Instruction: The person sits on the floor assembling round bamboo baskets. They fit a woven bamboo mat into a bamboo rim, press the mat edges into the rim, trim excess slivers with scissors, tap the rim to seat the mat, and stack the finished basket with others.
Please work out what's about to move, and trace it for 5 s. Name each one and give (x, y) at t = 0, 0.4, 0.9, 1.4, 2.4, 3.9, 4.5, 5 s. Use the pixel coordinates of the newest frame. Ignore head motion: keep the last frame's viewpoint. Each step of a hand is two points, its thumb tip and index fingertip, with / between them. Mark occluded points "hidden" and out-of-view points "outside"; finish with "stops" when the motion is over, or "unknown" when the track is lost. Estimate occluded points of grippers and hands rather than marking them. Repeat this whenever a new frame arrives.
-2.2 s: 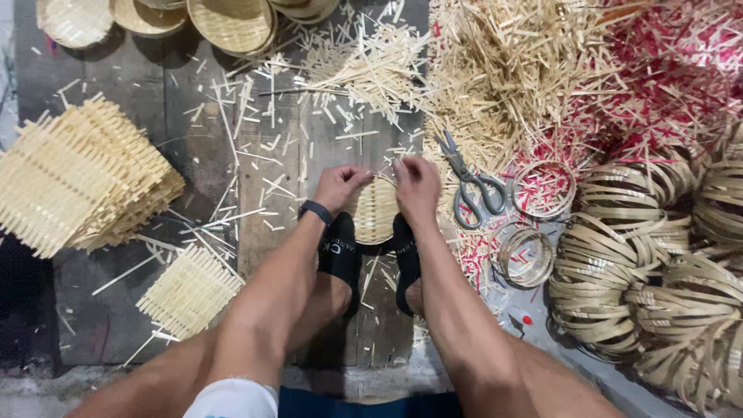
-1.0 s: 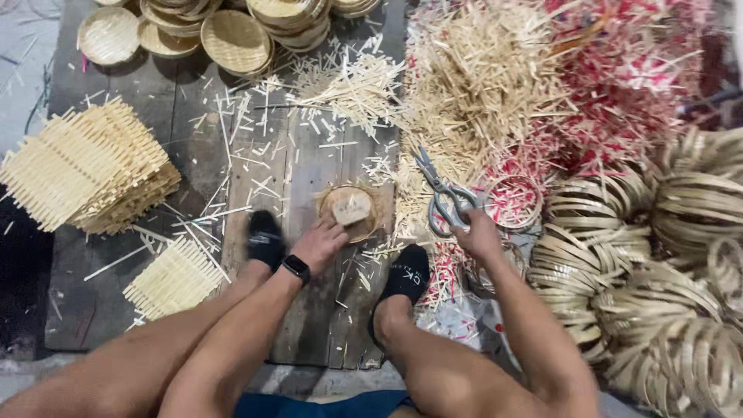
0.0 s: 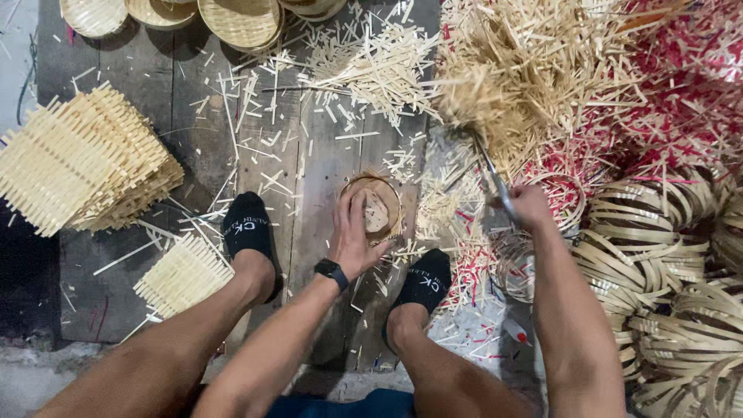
large metal scissors: (502, 192) (443, 225) (433, 209) (428, 212) (440, 217) (435, 214) (441, 213) (475, 189)
small round bamboo basket: (370, 208) (388, 209) (386, 215) (381, 216) (376, 216) (378, 218) (378, 220) (386, 229)
round wooden mold with block base: (374, 210) (389, 214) (388, 219) (384, 217) (380, 218) (382, 222) (382, 226) (386, 232)
left hand: (385, 242)/(361, 192) (398, 235)/(383, 196) (390, 241)/(392, 202) (382, 235)/(377, 198) (388, 249)/(377, 200) (374, 245)/(391, 203) (364, 250)/(393, 220) (375, 200)/(369, 191)
right hand: (487, 206)/(496, 208) (439, 244)/(469, 226) (440, 227)/(467, 214) (441, 220)/(459, 210) (444, 235)/(470, 222) (457, 227)/(465, 218) (459, 224)/(468, 216) (429, 227)/(437, 219)

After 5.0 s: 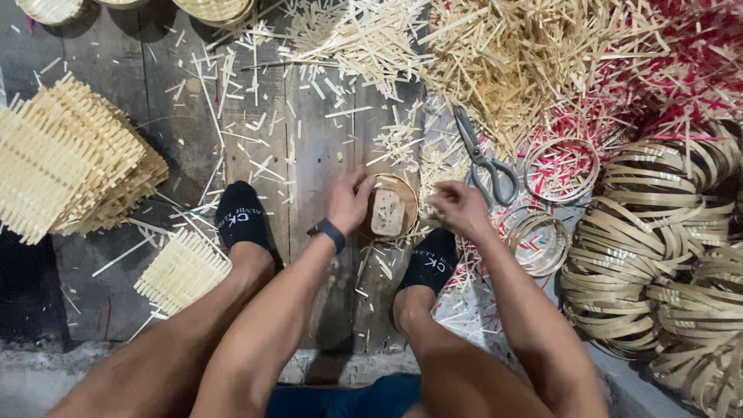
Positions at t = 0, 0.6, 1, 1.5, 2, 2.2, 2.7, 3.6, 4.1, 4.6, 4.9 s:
small round bamboo basket: (387, 207) (389, 216) (383, 208) (380, 197) (377, 192) (346, 184) hidden hidden hidden hidden hidden
round wooden mold with block base: (388, 210) (394, 217) (386, 206) (389, 206) (407, 214) (409, 213) (390, 203) (360, 173) stops
woven bamboo mat: hidden hidden hidden hidden hidden hidden hidden (56, 140) (73, 125) (208, 114) (182, 110)
left hand: (374, 177)/(366, 168) (379, 194)/(370, 190) (362, 225)/(368, 223) (362, 213)/(361, 201) (350, 171)/(362, 170) (328, 146)/(331, 155) (367, 171)/(367, 175) (40, 172)/(24, 184) (13, 164)/(9, 157) (181, 138)/(171, 133) (158, 114)/(148, 105)
right hand: (432, 202)/(440, 193) (414, 199)/(418, 200) (411, 219)/(410, 224) (421, 204)/(412, 217) (408, 219)/(406, 206) (429, 221)/(420, 211) (414, 213)/(404, 200) (409, 198)/(404, 198) (409, 195)/(403, 197) (408, 199)/(402, 199) (411, 202)/(403, 202)

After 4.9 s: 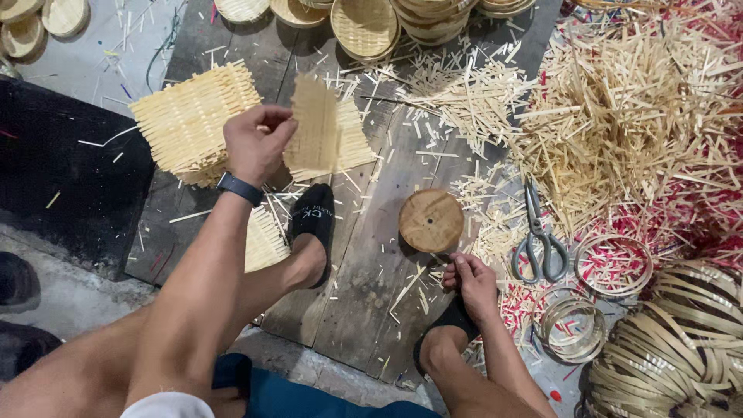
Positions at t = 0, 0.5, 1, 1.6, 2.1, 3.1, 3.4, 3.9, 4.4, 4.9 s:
woven bamboo mat: (311, 124) (329, 125) (328, 129) (429, 218) (428, 226) stops
woven bamboo mat: hidden hidden (296, 130) (298, 145) stops
left hand: (292, 122)/(289, 113) (333, 151)/(334, 147) (323, 143)/(321, 145) (392, 199)/(390, 199) (400, 223)/(393, 203) (441, 228)/(472, 229) (447, 233)/(475, 222) (448, 231)/(470, 231) (453, 228)/(468, 226) (423, 245)/(407, 202)
right hand: (460, 259)/(451, 257) (458, 261)/(450, 259) (457, 261)/(448, 261) (460, 241)/(467, 237) (453, 243)/(463, 242) (451, 266)/(459, 261) (449, 269)/(461, 262) (446, 270)/(458, 263) (446, 271)/(456, 263) (454, 256)/(467, 250)

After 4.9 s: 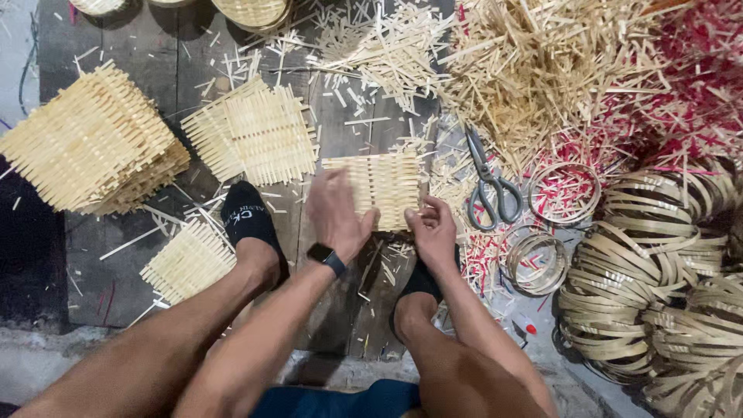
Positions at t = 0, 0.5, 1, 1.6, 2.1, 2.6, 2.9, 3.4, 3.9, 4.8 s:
bamboo rim hoop: (564, 193) (564, 193) (564, 193) (564, 193) (564, 193) (564, 193) (564, 193) (564, 193) (557, 204) (507, 232)
left hand: (374, 211)/(345, 170) (361, 184)/(378, 139) (366, 186)/(370, 157) (359, 186)/(365, 155) (359, 194)/(346, 175) (347, 188)/(326, 170) (371, 223)/(367, 220) (363, 227)/(360, 223) (358, 229)/(356, 226) (472, 231)/(476, 220)
right hand: (408, 214)/(421, 205) (413, 211)/(438, 182) (390, 207)/(392, 154) (390, 202)/(383, 151) (409, 209)/(414, 207) (408, 203)/(415, 198) (408, 201)/(416, 195) (449, 192)/(461, 185) (524, 207)/(527, 208) (524, 276)/(522, 270)

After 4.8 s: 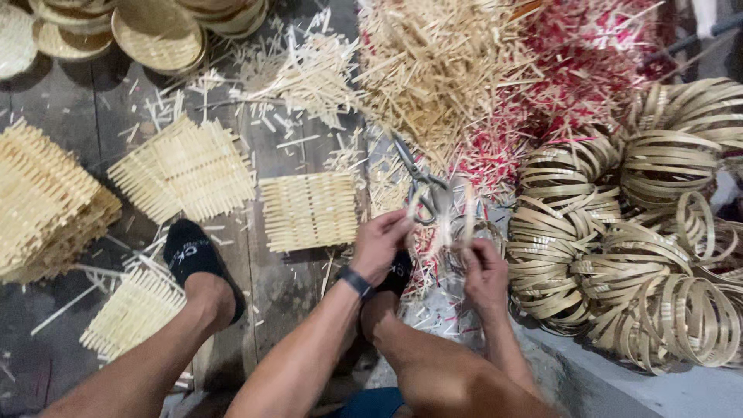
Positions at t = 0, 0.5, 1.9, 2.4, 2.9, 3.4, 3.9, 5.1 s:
bamboo rim hoop: (439, 215) (412, 221) (303, 174) (313, 206) (319, 202) (316, 203) (319, 204) (323, 209)
left hand: (409, 221)/(412, 212) (407, 225)/(405, 225) (236, 153)/(253, 160) (275, 157)/(272, 179) (288, 199)/(283, 191) (287, 200)/(280, 195) (290, 202)/(281, 196) (316, 172)/(317, 171)
right hand: (463, 252)/(461, 247) (413, 239)/(417, 218) (367, 141)/(341, 159) (348, 159)/(357, 188) (348, 189)/(353, 182) (347, 191)/(353, 185) (349, 192)/(354, 185) (349, 197)/(354, 193)

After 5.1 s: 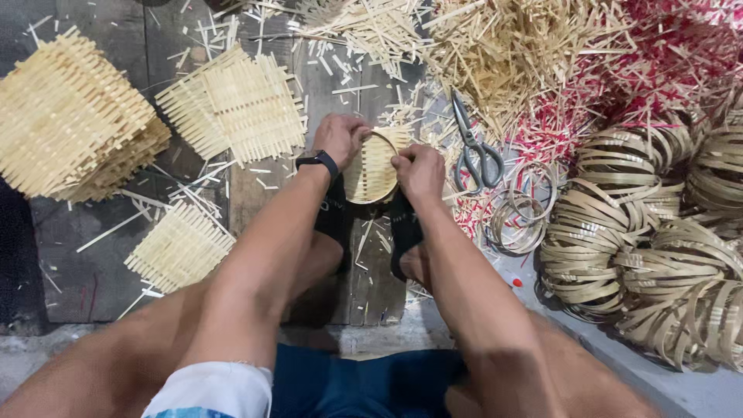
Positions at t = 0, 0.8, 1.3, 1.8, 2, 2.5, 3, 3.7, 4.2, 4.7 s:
woven bamboo mat: (371, 166) (375, 166) (374, 168) (372, 171) (374, 171) (366, 172) (362, 172) (376, 166) (377, 168) (386, 166)
left hand: (367, 128)/(368, 126) (371, 129)/(369, 127) (367, 132)/(365, 131) (373, 132)/(370, 133) (374, 133)/(372, 133) (374, 131)/(371, 133) (337, 140)/(333, 141) (372, 194)/(382, 132) (379, 199)/(384, 134) (384, 152)/(386, 133)
right hand: (397, 159)/(402, 154) (363, 188)/(359, 204) (397, 155)/(400, 162) (398, 159)/(399, 162) (397, 157)/(398, 163) (385, 131)/(391, 140) (347, 135)/(362, 139) (385, 194)/(377, 195) (391, 184)/(385, 186) (569, 151)/(562, 155)

